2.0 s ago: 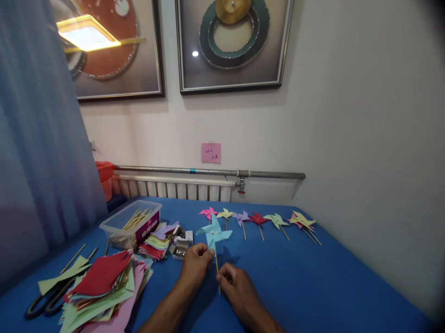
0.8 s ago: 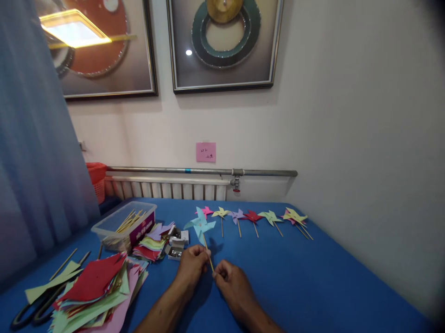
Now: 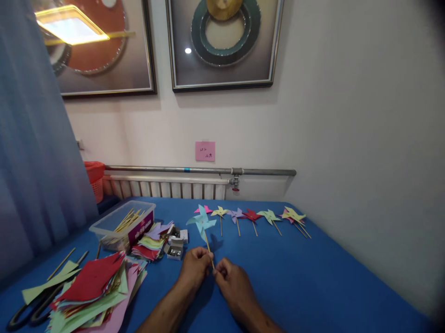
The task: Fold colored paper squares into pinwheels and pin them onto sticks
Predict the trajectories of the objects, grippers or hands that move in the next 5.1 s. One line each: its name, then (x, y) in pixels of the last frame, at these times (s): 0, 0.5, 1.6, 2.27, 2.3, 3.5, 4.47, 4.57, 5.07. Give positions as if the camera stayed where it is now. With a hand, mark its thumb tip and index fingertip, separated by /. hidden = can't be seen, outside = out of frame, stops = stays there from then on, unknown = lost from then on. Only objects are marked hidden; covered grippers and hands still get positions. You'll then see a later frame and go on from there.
light blue paper pinwheel on a stick: (203, 225) (206, 223) (281, 209) (282, 214) stops
left hand: (217, 250)/(209, 259) (218, 256)/(212, 266) (214, 266)/(214, 274) (214, 266)/(214, 275) (214, 266)/(214, 275) (214, 266)/(214, 275) (214, 252)/(219, 255) (224, 262)/(229, 266) (222, 264)/(222, 283)
right hand: (217, 270)/(215, 277) (221, 267)/(219, 274) (299, 238)/(297, 242) (301, 238)/(299, 240) (301, 238)/(299, 240) (291, 228)/(293, 235) (213, 259)/(211, 252) (215, 257)/(212, 250) unknown

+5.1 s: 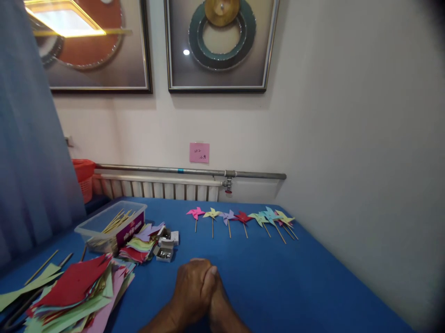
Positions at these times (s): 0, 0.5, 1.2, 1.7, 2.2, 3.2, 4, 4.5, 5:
lavender paper square: (148, 231) (148, 231) (148, 231) (152, 227) (151, 226) (149, 224) (147, 219) (205, 242) (207, 251)
left hand: (211, 266)/(211, 285) (201, 253)/(203, 266) (148, 232)/(149, 235) (147, 230)/(146, 234) (143, 231)/(145, 230) (145, 229)/(145, 233) (143, 228)/(146, 227) (201, 249)/(202, 257) (195, 247)/(195, 241)

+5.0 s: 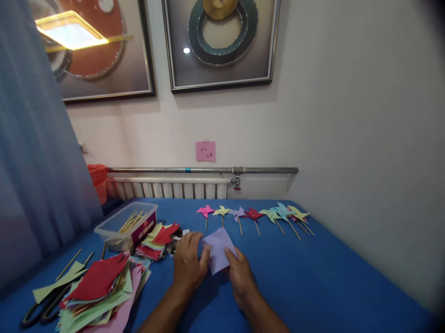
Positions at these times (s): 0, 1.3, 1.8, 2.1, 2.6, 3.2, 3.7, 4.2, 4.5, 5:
lavender paper square: (220, 249) (221, 254) (222, 254) (222, 255) (221, 259) stops
left hand: (208, 245)/(207, 239) (217, 247)/(210, 255) (220, 248)/(214, 254) (218, 247)/(212, 255) (213, 243)/(208, 248) (213, 244)/(211, 246) (211, 253)/(216, 253) (211, 259)/(219, 260) (211, 260)/(219, 260) (214, 251)/(212, 254)

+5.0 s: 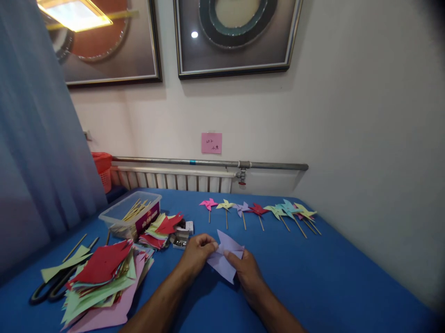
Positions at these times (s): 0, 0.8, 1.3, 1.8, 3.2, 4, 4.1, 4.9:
left hand: (218, 244)/(215, 247) (218, 245)/(214, 249) (220, 246)/(216, 250) (221, 247)/(216, 250) (213, 261)/(223, 250) (218, 256)/(222, 243) (218, 255)/(218, 232) (220, 254)/(220, 238)

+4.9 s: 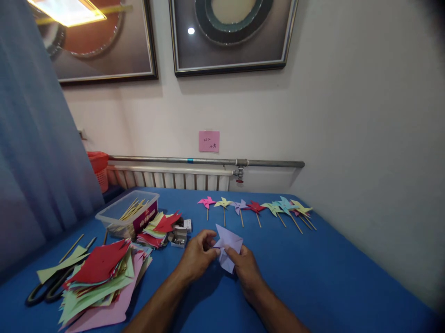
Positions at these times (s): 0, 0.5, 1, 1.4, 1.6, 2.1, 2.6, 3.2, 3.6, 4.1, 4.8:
lavender paper square: (227, 247) (227, 249) (227, 250) (226, 251) (226, 250) (223, 250) (223, 251) (216, 246) (211, 242) (218, 247) (219, 247)
left hand: (218, 251)/(218, 236) (216, 255)/(222, 255) (218, 251)/(220, 252) (217, 249)/(219, 251) (217, 250)/(217, 248) (220, 249)/(216, 245) (220, 249)/(214, 250) (212, 245)/(207, 247) (207, 243)/(203, 245) (217, 248)/(210, 250) (217, 248)/(212, 250)
right hand: (223, 243)/(221, 242) (221, 244)/(220, 244) (220, 246)/(220, 246) (220, 245)/(219, 247) (220, 246)/(219, 248) (219, 246)/(218, 247) (218, 247)/(217, 249) (221, 244)/(217, 240) (217, 254)/(213, 249) (217, 248)/(219, 254) (219, 247)/(218, 251)

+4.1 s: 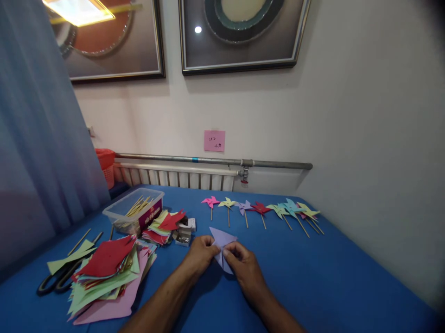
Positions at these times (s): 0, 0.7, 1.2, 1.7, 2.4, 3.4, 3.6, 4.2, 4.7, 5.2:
right hand: (222, 248)/(224, 254) (224, 247)/(223, 251) (224, 247)/(225, 251) (227, 247)/(229, 249) (227, 248)/(228, 249) (226, 249)/(227, 248) (226, 250)/(227, 248) (230, 243)/(234, 230) (234, 243)/(230, 243) (224, 252)/(218, 253)

